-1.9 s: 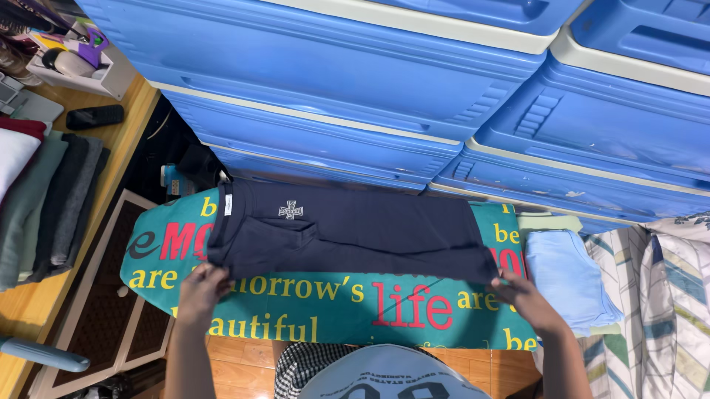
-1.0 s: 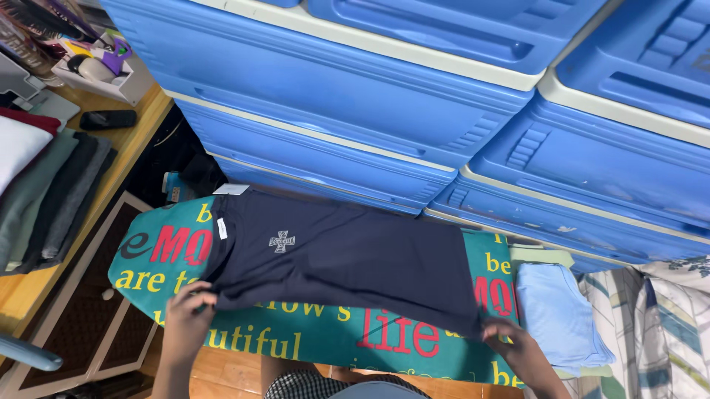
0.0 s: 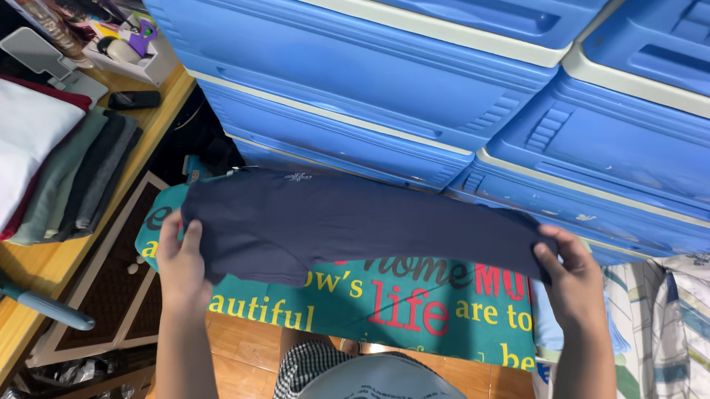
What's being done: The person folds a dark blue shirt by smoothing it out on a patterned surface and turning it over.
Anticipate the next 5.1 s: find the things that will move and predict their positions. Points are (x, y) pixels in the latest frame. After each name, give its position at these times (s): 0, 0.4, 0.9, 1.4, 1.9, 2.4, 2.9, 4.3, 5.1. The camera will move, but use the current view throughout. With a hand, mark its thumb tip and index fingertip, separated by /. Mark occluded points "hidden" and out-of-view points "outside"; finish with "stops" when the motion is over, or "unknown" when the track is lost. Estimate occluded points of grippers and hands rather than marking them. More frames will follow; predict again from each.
dark blue T-shirt: (357, 222) (359, 249) (354, 256) (361, 251) (357, 249) (353, 265) (353, 261) (352, 258) (359, 261)
left hand: (195, 226)/(195, 212) (234, 305)/(218, 293) (283, 273)/(273, 258) (245, 272)/(227, 250) (236, 314)/(222, 304) (215, 347)/(215, 335) (221, 307)/(218, 323) (279, 274)/(259, 253) (226, 272)/(203, 256)
right hand: (537, 249)/(540, 229) (483, 338)/(480, 315) (351, 269)/(354, 242) (483, 279)/(500, 259) (479, 306)/(490, 303) (482, 340)/(489, 349) (482, 290)/(492, 293) (452, 254)/(461, 230) (511, 288)/(524, 284)

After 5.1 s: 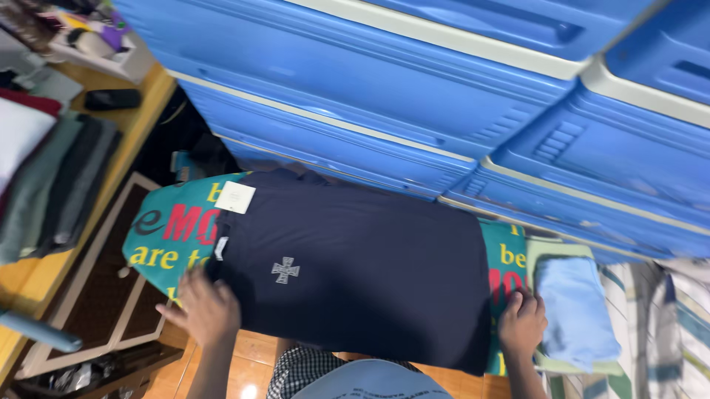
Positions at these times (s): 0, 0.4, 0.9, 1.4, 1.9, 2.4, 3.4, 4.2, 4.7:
dark blue T-shirt: (357, 268) (351, 266) (346, 282) (345, 277) stops
left hand: (218, 281)/(194, 266) (201, 313)/(185, 305) (197, 317)/(185, 297) (302, 227)/(305, 203) (352, 255)/(355, 223) (319, 219)/(307, 190) (346, 313)/(343, 281) (270, 234)/(253, 210) (200, 229)/(190, 229)
right hand: (512, 293)/(525, 289) (473, 287)/(483, 290) (466, 305)/(477, 315) (468, 223)/(480, 224) (354, 254)/(356, 234) (418, 241)/(432, 216) (348, 308)/(343, 276) (420, 293)/(423, 267) (462, 309)/(499, 290)

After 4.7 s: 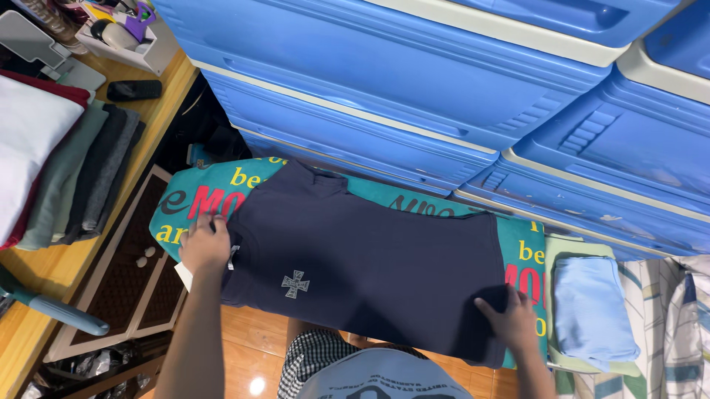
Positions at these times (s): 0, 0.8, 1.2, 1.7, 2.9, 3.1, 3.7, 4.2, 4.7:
dark blue T-shirt: (364, 266) (373, 224) (371, 236) (370, 236) (363, 255) (360, 260) (370, 262) (364, 259) (363, 259)
left hand: (220, 218)/(211, 218) (243, 154)/(239, 154) (262, 249)/(239, 251) (211, 209)/(214, 205) (228, 331)/(228, 334) (218, 345)/(217, 347) (362, 287)/(351, 259) (366, 286)/(357, 257) (280, 260)/(262, 237)
right hand: (480, 301)/(518, 283) (525, 203)/(520, 197) (478, 285)/(494, 284) (539, 272)/(538, 274) (488, 375)/(504, 383) (488, 383)/(503, 392) (396, 286)/(400, 260) (381, 295)/(381, 265) (445, 284)/(453, 257)

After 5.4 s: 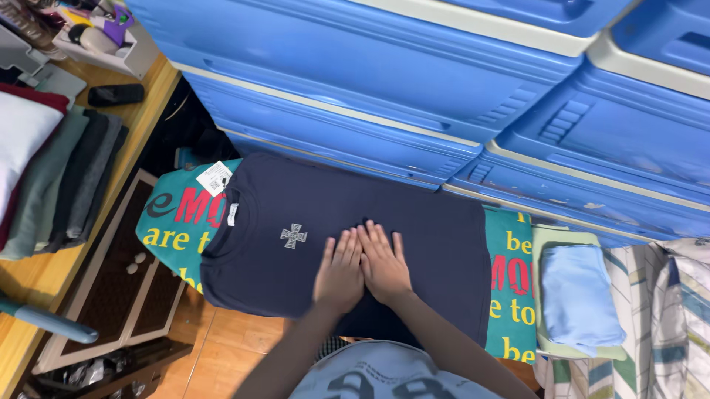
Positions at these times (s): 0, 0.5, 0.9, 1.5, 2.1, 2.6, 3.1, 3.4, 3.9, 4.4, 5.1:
dark blue T-shirt: (353, 246) (355, 251) (353, 251) (350, 254) (353, 259) (355, 259) (357, 244) (347, 337) (388, 265) (375, 244) (368, 253)
left hand: (363, 263)/(358, 232) (358, 264)/(359, 234) (357, 263)/(357, 235) (341, 249)/(341, 221) (247, 267)/(237, 248) (237, 309)/(228, 319) (148, 281)/(145, 250) (96, 274)/(94, 237) (261, 145)/(241, 115) (256, 261)/(227, 248) (224, 306)/(229, 307)
right hand: (362, 257)/(361, 227) (451, 225)/(456, 202) (448, 211)/(462, 194) (442, 249)/(451, 226) (477, 290)/(496, 271) (475, 361)/(479, 366) (573, 315)/(564, 292) (695, 363)/(658, 322) (566, 209)/(553, 193) (487, 281)/(509, 279) (491, 302)/(506, 298)

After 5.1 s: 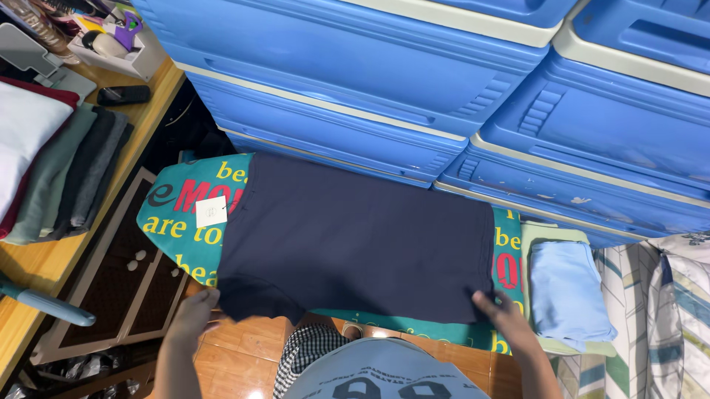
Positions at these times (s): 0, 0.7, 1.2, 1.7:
left hand: (216, 291)/(221, 294) (212, 279)/(197, 278) (354, 264)/(346, 238) (275, 250)/(257, 225)
right hand: (477, 293)/(493, 291) (464, 312)/(499, 285) (351, 292)/(351, 258) (460, 288)/(482, 265)

